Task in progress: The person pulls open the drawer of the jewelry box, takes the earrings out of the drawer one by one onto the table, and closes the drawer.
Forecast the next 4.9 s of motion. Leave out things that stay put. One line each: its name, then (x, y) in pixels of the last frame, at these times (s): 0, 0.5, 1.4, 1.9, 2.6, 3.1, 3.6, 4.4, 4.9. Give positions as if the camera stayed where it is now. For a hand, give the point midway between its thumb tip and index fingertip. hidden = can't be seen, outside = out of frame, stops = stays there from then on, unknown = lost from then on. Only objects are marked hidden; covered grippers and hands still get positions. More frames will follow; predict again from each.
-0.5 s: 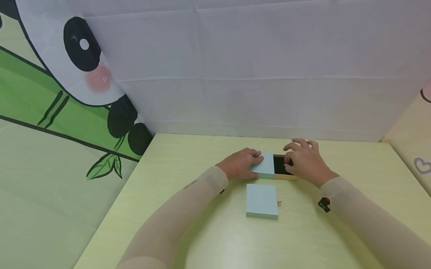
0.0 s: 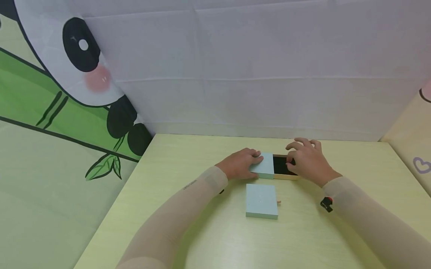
small stud earring: (286, 164) (289, 163) (291, 168) (293, 168) (295, 170) (297, 169) (299, 169) (306, 175) (310, 176)
right hand: (282, 165) (284, 165) (287, 170) (289, 170) (289, 172) (291, 171) (294, 171) (301, 176) (304, 177)

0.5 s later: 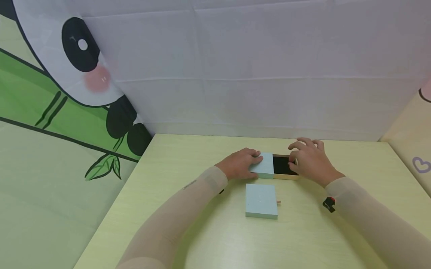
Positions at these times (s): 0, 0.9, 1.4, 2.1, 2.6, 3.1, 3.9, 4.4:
small stud earring: (289, 163) (291, 168) (293, 168) (295, 170) (296, 169) (299, 169) (306, 175) (310, 176)
right hand: (284, 165) (286, 170) (288, 170) (289, 171) (290, 171) (294, 171) (301, 176) (304, 177)

